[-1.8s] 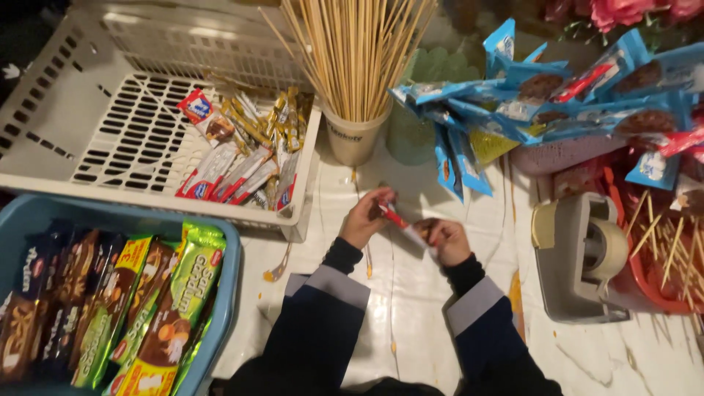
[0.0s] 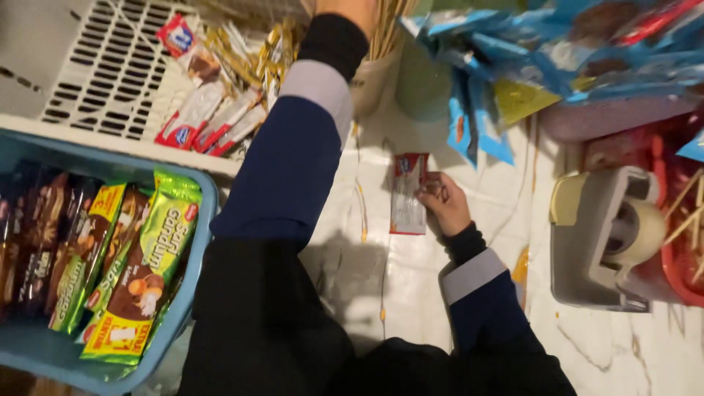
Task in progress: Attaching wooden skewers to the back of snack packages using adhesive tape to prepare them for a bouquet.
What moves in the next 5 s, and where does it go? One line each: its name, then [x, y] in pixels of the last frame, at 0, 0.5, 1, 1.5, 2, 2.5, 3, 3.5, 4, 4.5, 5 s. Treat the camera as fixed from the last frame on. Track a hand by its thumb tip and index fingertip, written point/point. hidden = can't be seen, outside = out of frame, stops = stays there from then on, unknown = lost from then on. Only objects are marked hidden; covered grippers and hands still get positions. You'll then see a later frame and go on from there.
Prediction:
red and white chocolate packet: [408, 194] [412, 199] [415, 197] [413, 215] [414, 209] [401, 190] [399, 194] stops
wooden skewer: hidden hidden hidden [403, 261] [403, 260] [408, 244] stops
right hand: [420, 196]/[422, 181] [424, 200]/[424, 183] [426, 197]/[425, 181] [421, 210]/[422, 194] [420, 218]/[424, 193] [425, 221]/[437, 189] [656, 291]/[664, 290] [669, 293]/[661, 302] [660, 334]/[656, 344] [624, 318]/[599, 327] [619, 319]/[591, 323]

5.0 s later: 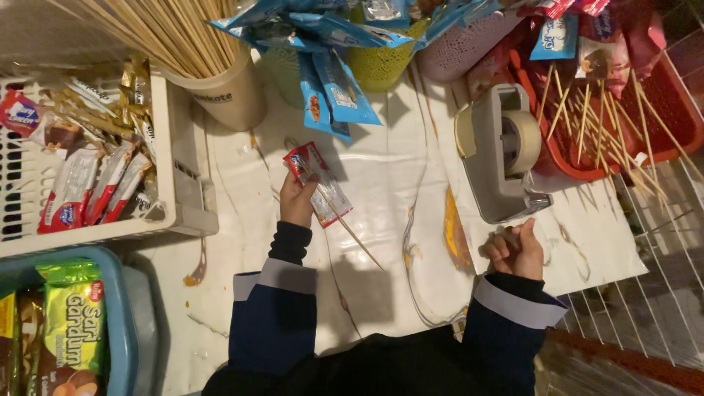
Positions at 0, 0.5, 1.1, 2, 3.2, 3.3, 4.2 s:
red and white chocolate packet: [318, 185] [320, 185] [323, 184] [345, 197] [351, 197] stops
wooden skewer: [345, 225] [346, 226] [347, 224] [356, 238] [351, 242] stops
left hand: [315, 178]/[309, 162] [316, 177]/[311, 162] [318, 177]/[314, 159] [347, 188]/[339, 165] [355, 206]/[345, 165] [356, 206]/[347, 168] [359, 206]/[351, 168]
right hand: [536, 220]/[517, 233] [533, 223]/[512, 234] [507, 229]/[490, 237] [351, 173]/[354, 179] [349, 177]/[365, 186] [351, 176]/[367, 186] [370, 163]/[369, 175]

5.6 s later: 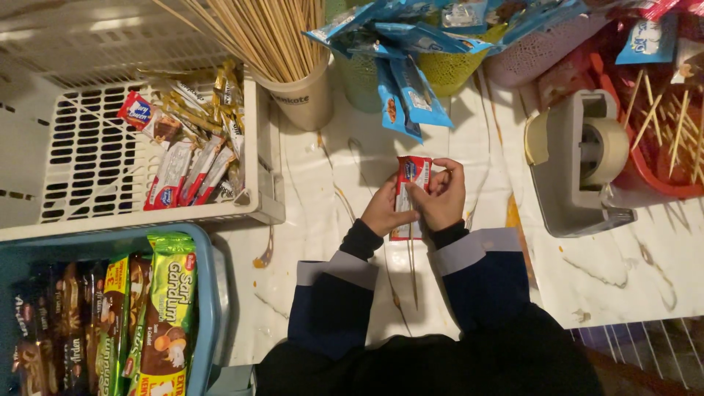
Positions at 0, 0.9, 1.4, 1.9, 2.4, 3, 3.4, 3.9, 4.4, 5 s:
red and white chocolate packet: [409, 197] [407, 197] [406, 197] [414, 205] [417, 208] [405, 203] [393, 209] [399, 191] [364, 186] [683, 138]
wooden skewer: [411, 243] [407, 241] [410, 242] [414, 251] [414, 254] [399, 250] [394, 253] [408, 237] hidden hidden
left hand: [418, 216]/[410, 168] [416, 211]/[408, 167] [418, 213]/[405, 167] [423, 222]/[411, 174] [425, 225]/[415, 177] [406, 199]/[401, 173] [385, 179]/[395, 184] [373, 174]/[380, 159] [347, 168]/[373, 145] [382, 172]/[398, 160]
right hand: [408, 186]/[434, 163] [421, 176]/[423, 182] [418, 179]/[423, 190] [420, 182]/[432, 201] [421, 185]/[441, 203] [409, 202]/[432, 214] [395, 212]/[424, 225] [406, 204]/[412, 197] [389, 241]/[384, 199] [655, 204]/[680, 165]

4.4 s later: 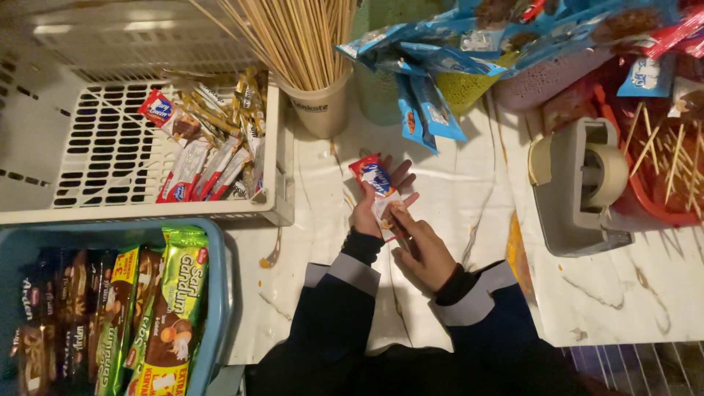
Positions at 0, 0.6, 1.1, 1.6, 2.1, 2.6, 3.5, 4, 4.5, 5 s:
red and white chocolate packet: [381, 196] [687, 171] outside hidden hidden hidden [698, 88] stops
red and white chocolate packet: [217, 167] [217, 167] [217, 167] [217, 167] hidden hidden [390, 190] [411, 211] [404, 202] [399, 202]
left hand: [362, 179]/[388, 158] [395, 185]/[411, 175] [399, 190]/[412, 178] [359, 187]/[371, 173] [211, 89]/[191, 70] [226, 159]/[218, 150] [387, 199]/[389, 178] [408, 207]/[417, 200] [401, 198]/[392, 170] [345, 123]/[339, 103]
right hand: [399, 252]/[397, 211] [659, 233]/[684, 196] [693, 174]/[701, 151] [422, 223]/[417, 220] [381, 221]/[380, 220] [386, 212]/[385, 212] [411, 196]/[405, 200] [418, 194]/[413, 173] [408, 199]/[423, 157] [406, 199]/[413, 163]

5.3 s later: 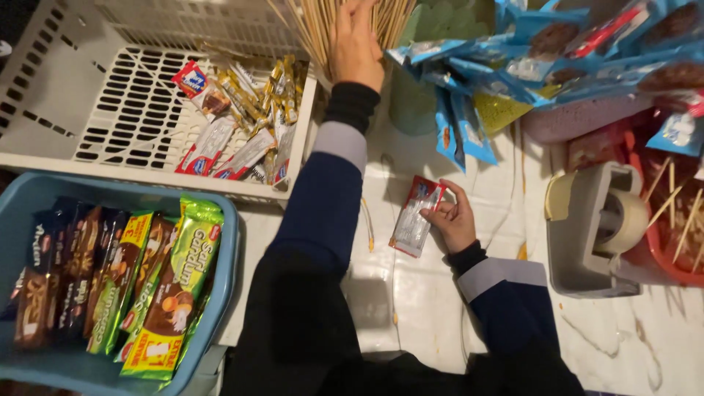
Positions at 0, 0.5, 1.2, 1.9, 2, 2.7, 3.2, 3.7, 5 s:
left hand: [366, 39]/outside [371, 22]/outside [363, 134]/[356, 109] [428, 198]/[415, 176] [427, 198]/[410, 178] [419, 204]/[410, 179] stops
right hand: [425, 212]/[440, 180] [428, 210]/[439, 182] [429, 212]/[444, 176] [433, 210]/[440, 178] [432, 211]/[439, 178] [419, 225]/[432, 181] [457, 234]/[467, 204] [629, 268]/[633, 268] [638, 302]/[630, 317]

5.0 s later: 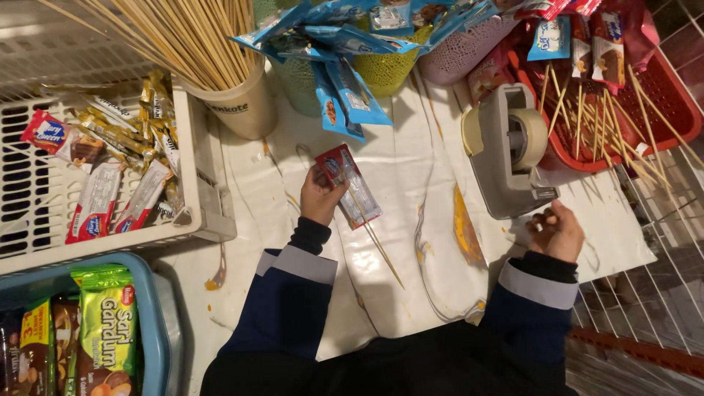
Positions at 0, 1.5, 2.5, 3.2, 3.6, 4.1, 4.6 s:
left hand: [346, 183]/[332, 163] [356, 186]/[341, 159] [362, 198]/[342, 156] [362, 198]/[343, 156] [359, 199]/[345, 158] [362, 199]/[347, 162] [366, 202]/[351, 164]
right hand: [561, 204]/[558, 219] [366, 187]/[363, 185] [365, 169]/[365, 170] [359, 173]/[357, 176] [358, 173]/[361, 180] [360, 174]/[367, 178] [360, 175]/[370, 184]

